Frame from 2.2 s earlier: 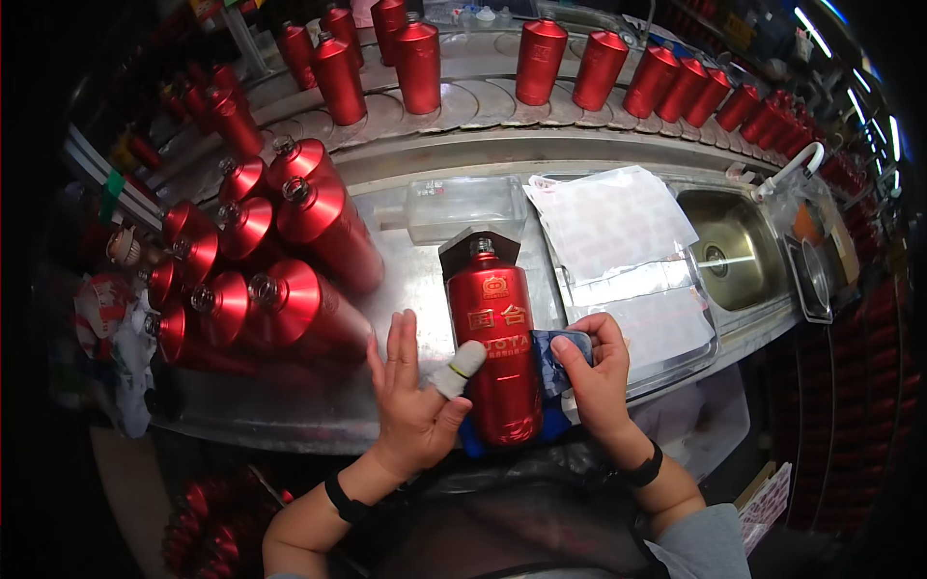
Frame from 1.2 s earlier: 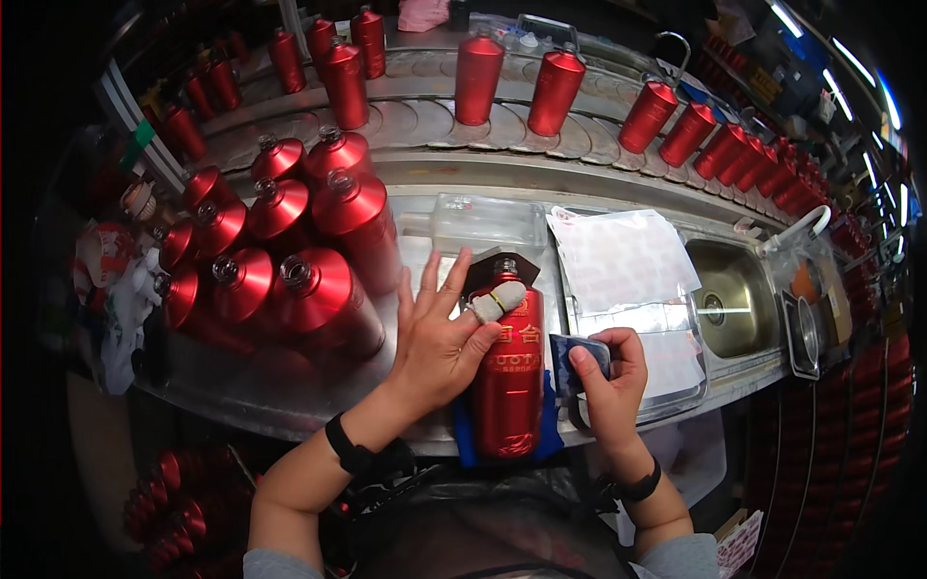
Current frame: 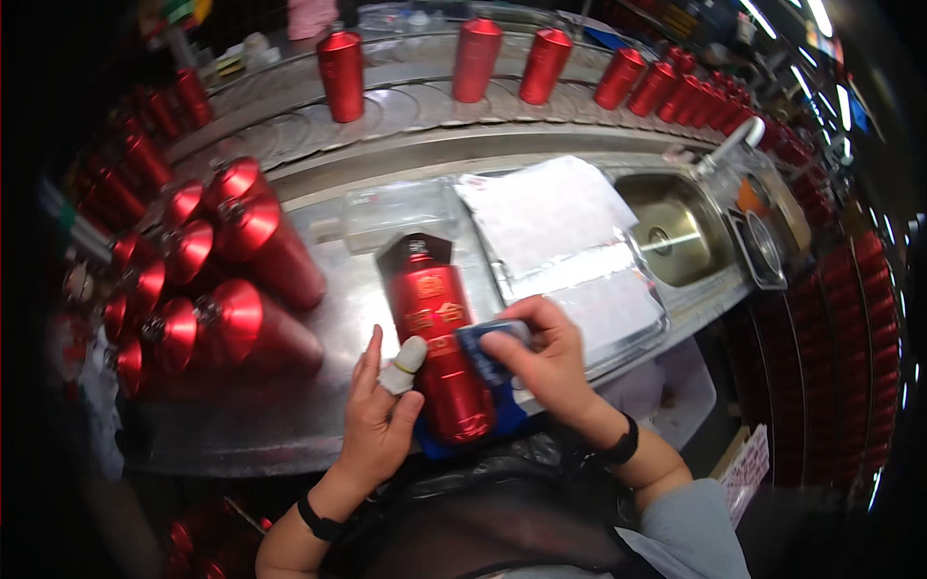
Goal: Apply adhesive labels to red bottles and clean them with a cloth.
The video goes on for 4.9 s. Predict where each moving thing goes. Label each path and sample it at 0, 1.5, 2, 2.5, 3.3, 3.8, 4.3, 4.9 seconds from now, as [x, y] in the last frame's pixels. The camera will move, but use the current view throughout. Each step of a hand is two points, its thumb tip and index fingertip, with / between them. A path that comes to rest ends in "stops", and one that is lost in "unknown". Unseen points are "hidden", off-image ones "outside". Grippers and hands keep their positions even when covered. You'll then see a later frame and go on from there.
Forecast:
small blue cloth-covered squeegee: [491, 347] [560, 290] hidden hidden hidden hidden hidden hidden
translucent pink flip-lid water bottle: [80, 284] [99, 306] hidden [292, 390] [320, 445] [318, 450] [322, 458] [333, 500]
left hand: [418, 393]/[414, 348] [103, 287]/[84, 313] unknown
right hand: [489, 336]/[501, 322] [565, 276]/[569, 265] [538, 301]/[539, 270] [307, 478]/[297, 370] [351, 510]/[313, 403] [334, 516]/[296, 414] [334, 515]/[300, 417] [356, 524]/[307, 452]

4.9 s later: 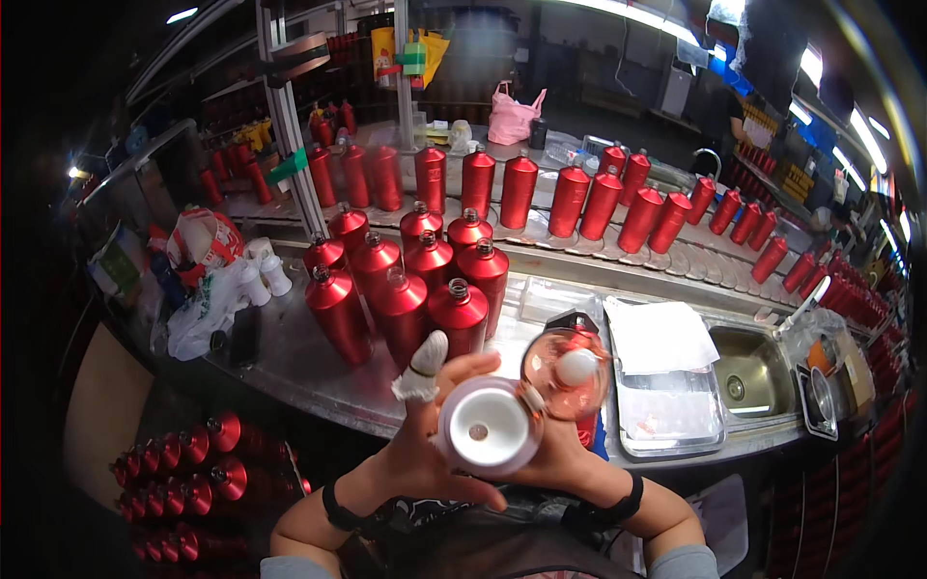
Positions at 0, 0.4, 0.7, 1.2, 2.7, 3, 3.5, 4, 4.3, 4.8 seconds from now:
translucent pink flip-lid water bottle: [490, 428] [473, 487] [448, 492] [392, 491] [380, 536] [449, 491] [627, 407] [470, 360] [429, 387] [469, 332]
left hand: [499, 505]/[447, 340] [504, 483]/[497, 425] [510, 487]/[481, 440] [455, 517]/[447, 511] [462, 548]/[423, 518] [538, 512]/[550, 461] [652, 497]/[694, 479] [577, 395]/[602, 383] [532, 395]/[550, 386] [497, 379]/[518, 368]
right hand: [478, 466]/[482, 397] [581, 468]/[542, 408] [763, 467]/[582, 451] [654, 527]/[591, 479] [663, 577]/[584, 495] [562, 496]/[566, 406] [556, 481]/[560, 479] [550, 469]/[555, 470] [627, 485]/[628, 496] [605, 457]/[597, 477]

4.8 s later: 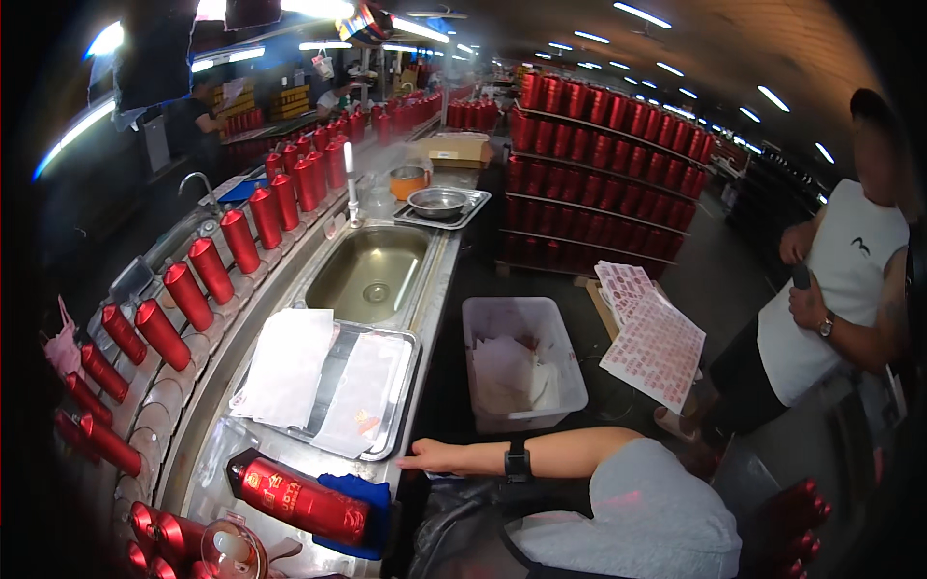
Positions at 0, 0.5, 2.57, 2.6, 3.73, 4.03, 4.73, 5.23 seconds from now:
translucent pink flip-lid water bottle: [243, 559] [220, 507] [209, 530] [208, 533] outside outside outside [261, 575]
left hand: [294, 544]/[283, 525] [283, 533]/[276, 510] [314, 481]/[301, 468] [312, 483]/[298, 471] [320, 502]/[328, 489] [349, 496]/[335, 490] outside/[252, 565] outside/[261, 537]
right hand: [392, 461]/[415, 467] [383, 459]/[397, 463] [387, 468]/[403, 472] [388, 468]/[404, 472] [412, 477]/[429, 479] [426, 463]/[418, 471] [369, 556]/[302, 512] [373, 578]/[300, 527]

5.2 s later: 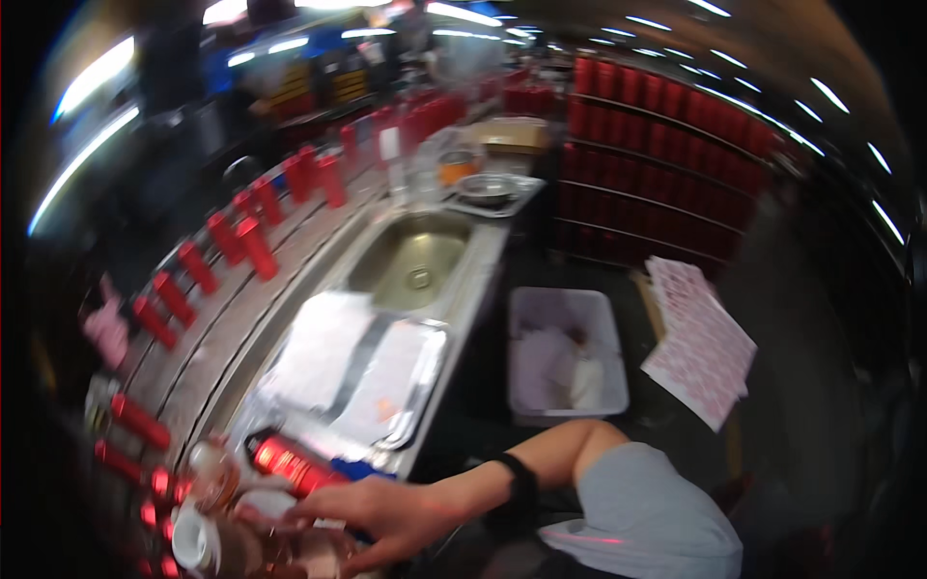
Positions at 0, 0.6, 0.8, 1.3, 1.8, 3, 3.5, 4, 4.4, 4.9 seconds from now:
translucent pink flip-lid water bottle: [253, 541] [283, 560] outside outside outside outside outside outside outside outside
left hand: [316, 578]/[263, 508] outside/[284, 535] outside/[278, 562] outside outside/[207, 573] outside unknown
right hand: [354, 564]/[296, 506] [374, 551]/[309, 498] [383, 564]/[290, 508] [364, 542]/[265, 491] [331, 549]/[241, 522] outside outside outside outside outside

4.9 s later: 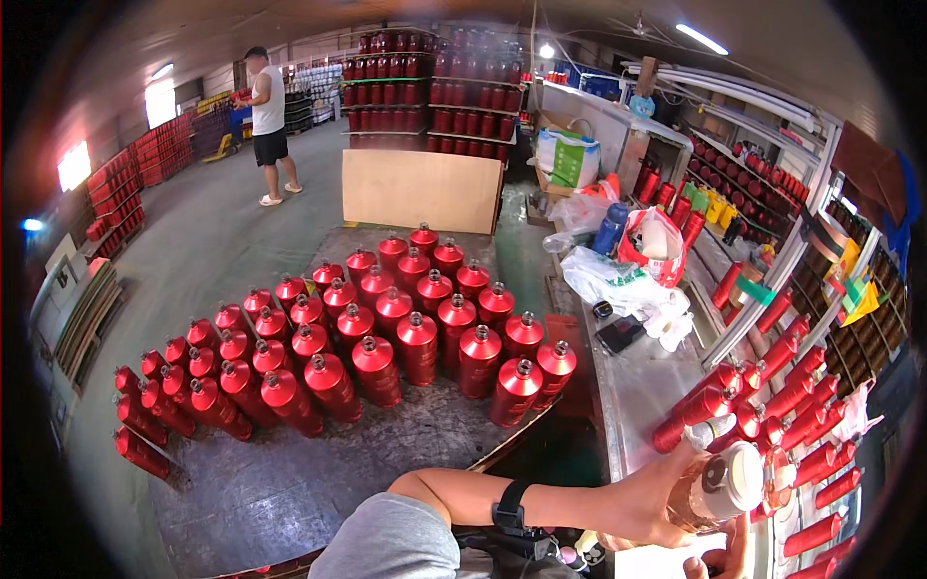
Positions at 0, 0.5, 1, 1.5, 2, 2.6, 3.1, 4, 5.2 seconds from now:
translucent pink flip-lid water bottle: [710, 491] [704, 492] [707, 491] [712, 492] [707, 486] [698, 484] [739, 553] [742, 571] outside
left hand: [686, 537]/[715, 456] [684, 537]/[707, 462] [686, 533]/[712, 463] [684, 536]/[714, 464] [690, 533]/[711, 452] [678, 524]/[722, 462] [749, 572]/[771, 537] outside unknown
right hand: [689, 564]/[732, 515] [680, 568]/[725, 515] [685, 566]/[728, 517] [686, 570]/[729, 520] outside/[748, 522] outside/[764, 554] outside unknown

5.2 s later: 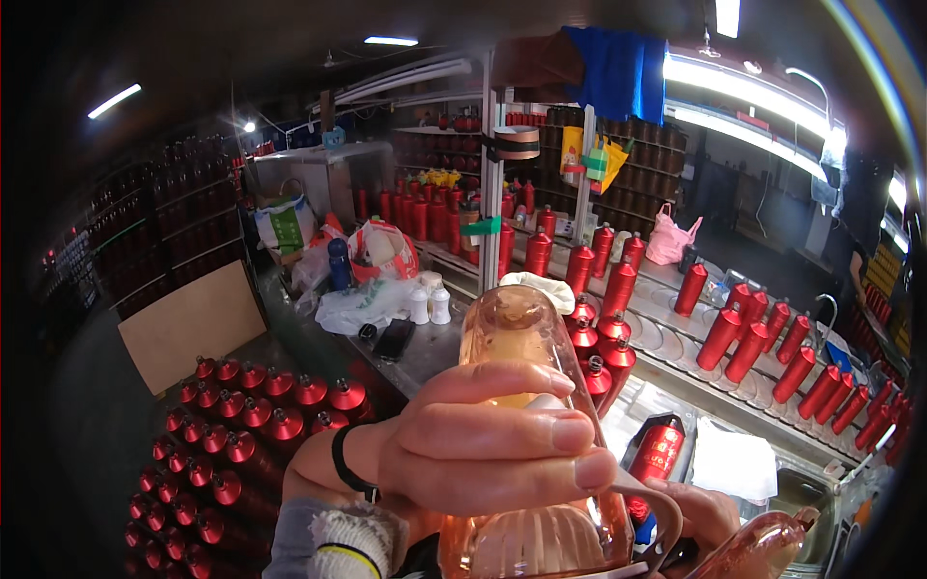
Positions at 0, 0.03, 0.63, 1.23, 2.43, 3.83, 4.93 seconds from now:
translucent pink flip-lid water bottle: [529, 441] [529, 443] [535, 441] [539, 446] hidden [455, 392] [510, 417]
right hand: outside/[663, 469] outside/[664, 469] outside/[665, 510] outside/[658, 505] [621, 567]/[655, 496] [545, 459]/[508, 432] [561, 449]/[587, 374]

